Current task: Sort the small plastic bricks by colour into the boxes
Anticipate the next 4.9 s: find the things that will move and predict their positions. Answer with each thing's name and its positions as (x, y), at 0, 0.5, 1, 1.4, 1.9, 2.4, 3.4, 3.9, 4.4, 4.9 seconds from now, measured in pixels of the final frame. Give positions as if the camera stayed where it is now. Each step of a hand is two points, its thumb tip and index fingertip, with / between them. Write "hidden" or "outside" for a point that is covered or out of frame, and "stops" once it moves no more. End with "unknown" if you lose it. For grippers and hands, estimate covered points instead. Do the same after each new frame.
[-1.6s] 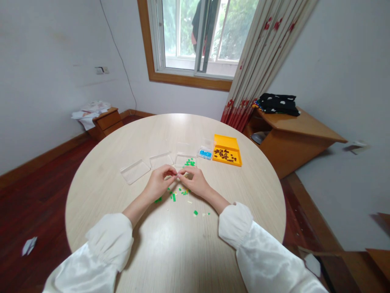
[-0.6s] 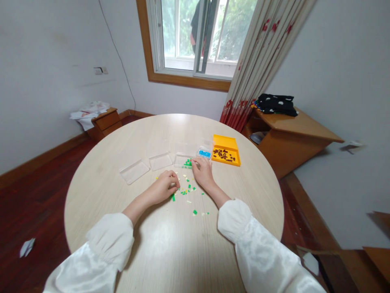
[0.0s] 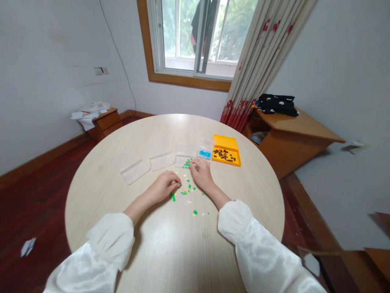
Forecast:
small green brick: (180, 186) (178, 172) (178, 173) (187, 165) (189, 163) hidden hidden hidden hidden hidden
small green brick: hidden hidden hidden (168, 188) (168, 188) (171, 181) (177, 176) (190, 160) (190, 163) hidden
left hand: (179, 184)/(181, 186) (176, 176)/(178, 175) (178, 176)/(177, 168) (168, 173)/(170, 175) (167, 189)/(168, 188) (170, 181)/(172, 183) (174, 175)/(173, 173) (159, 167)/(158, 175) (158, 185)/(161, 185) (158, 186)/(160, 187)
right hand: (190, 163)/(187, 165) (181, 174)/(178, 175) (177, 176)/(174, 174) (187, 165)/(184, 166) (190, 163)/(187, 161) (181, 172)/(179, 174) (179, 176)/(180, 176) (191, 161)/(192, 162) stops

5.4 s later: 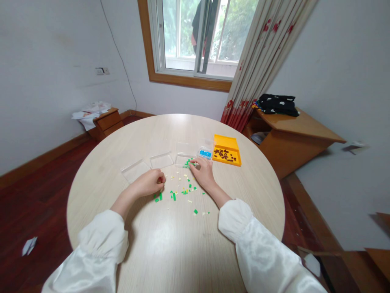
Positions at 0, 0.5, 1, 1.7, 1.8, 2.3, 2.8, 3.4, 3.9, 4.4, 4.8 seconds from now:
small green brick: (163, 188) (170, 176) (175, 175) (193, 159) hidden hidden hidden hidden hidden hidden hidden
small green brick: (171, 192) (171, 192) (171, 192) (171, 192) (171, 192) (171, 192) (174, 175) (182, 169) (193, 162) hidden hidden
long green brick: (174, 196) (174, 196) (174, 196) (174, 196) (174, 196) (174, 196) (174, 196) (174, 196) (174, 196) (174, 195) (168, 166)
left hand: (161, 185)/(163, 187) (170, 176)/(169, 179) (177, 175)/(173, 179) (177, 176)/(173, 183) (177, 180)/(176, 184) (169, 193)/(173, 193) (175, 179)/(172, 176) (176, 176)/(171, 180) (177, 205)/(175, 191) (176, 202)/(173, 194) (170, 169)/(170, 167)
right hand: (190, 163)/(189, 164) (183, 169)/(182, 169) (175, 177)/(175, 176) (193, 160)/(192, 159) (194, 160)/(191, 157) (194, 161)/(190, 160) (178, 176)/(175, 176) (183, 170)/(182, 171) (193, 160)/(193, 161) (191, 161)/(191, 161) (188, 164)/(186, 165)

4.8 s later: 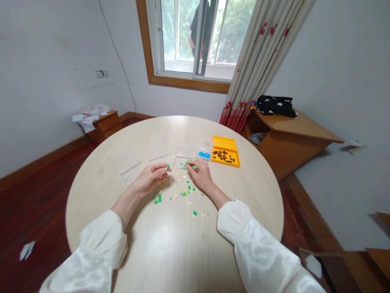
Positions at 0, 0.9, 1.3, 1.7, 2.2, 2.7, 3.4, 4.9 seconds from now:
long green brick: (168, 167) (175, 174) (191, 159) (189, 163) (189, 163) (189, 163) (189, 163) hidden
square green brick: (189, 187) (189, 187) (189, 187) (189, 187) (189, 187) (189, 187) (178, 184) (178, 175)
left hand: (170, 171)/(170, 168) (177, 174)/(170, 179) (168, 163)/(165, 175) (168, 163)/(166, 175) (175, 179)/(180, 180) (178, 190)/(189, 188) (177, 183)/(178, 186) (177, 174)/(173, 169)
right hand: (187, 165)/(186, 166) (177, 175)/(175, 174) (193, 160)/(192, 161) (193, 160)/(193, 159) (194, 160)/(192, 160) (194, 161)/(192, 160) (193, 161)/(191, 160) (177, 176)/(176, 175)

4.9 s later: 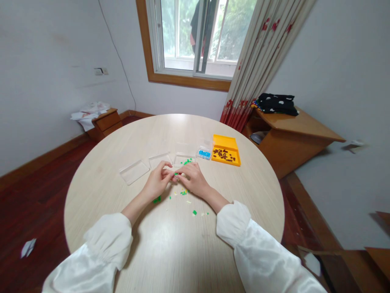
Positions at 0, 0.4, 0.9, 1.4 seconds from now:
square green brick: (177, 175) (190, 161) stops
left hand: (176, 174)/(171, 168) (171, 172)/(170, 167) (170, 172)/(172, 167) (184, 190)/(189, 181)
right hand: (176, 176)/(174, 174) (191, 161)/(190, 160) (194, 159)/(191, 155) (194, 160)/(190, 158)

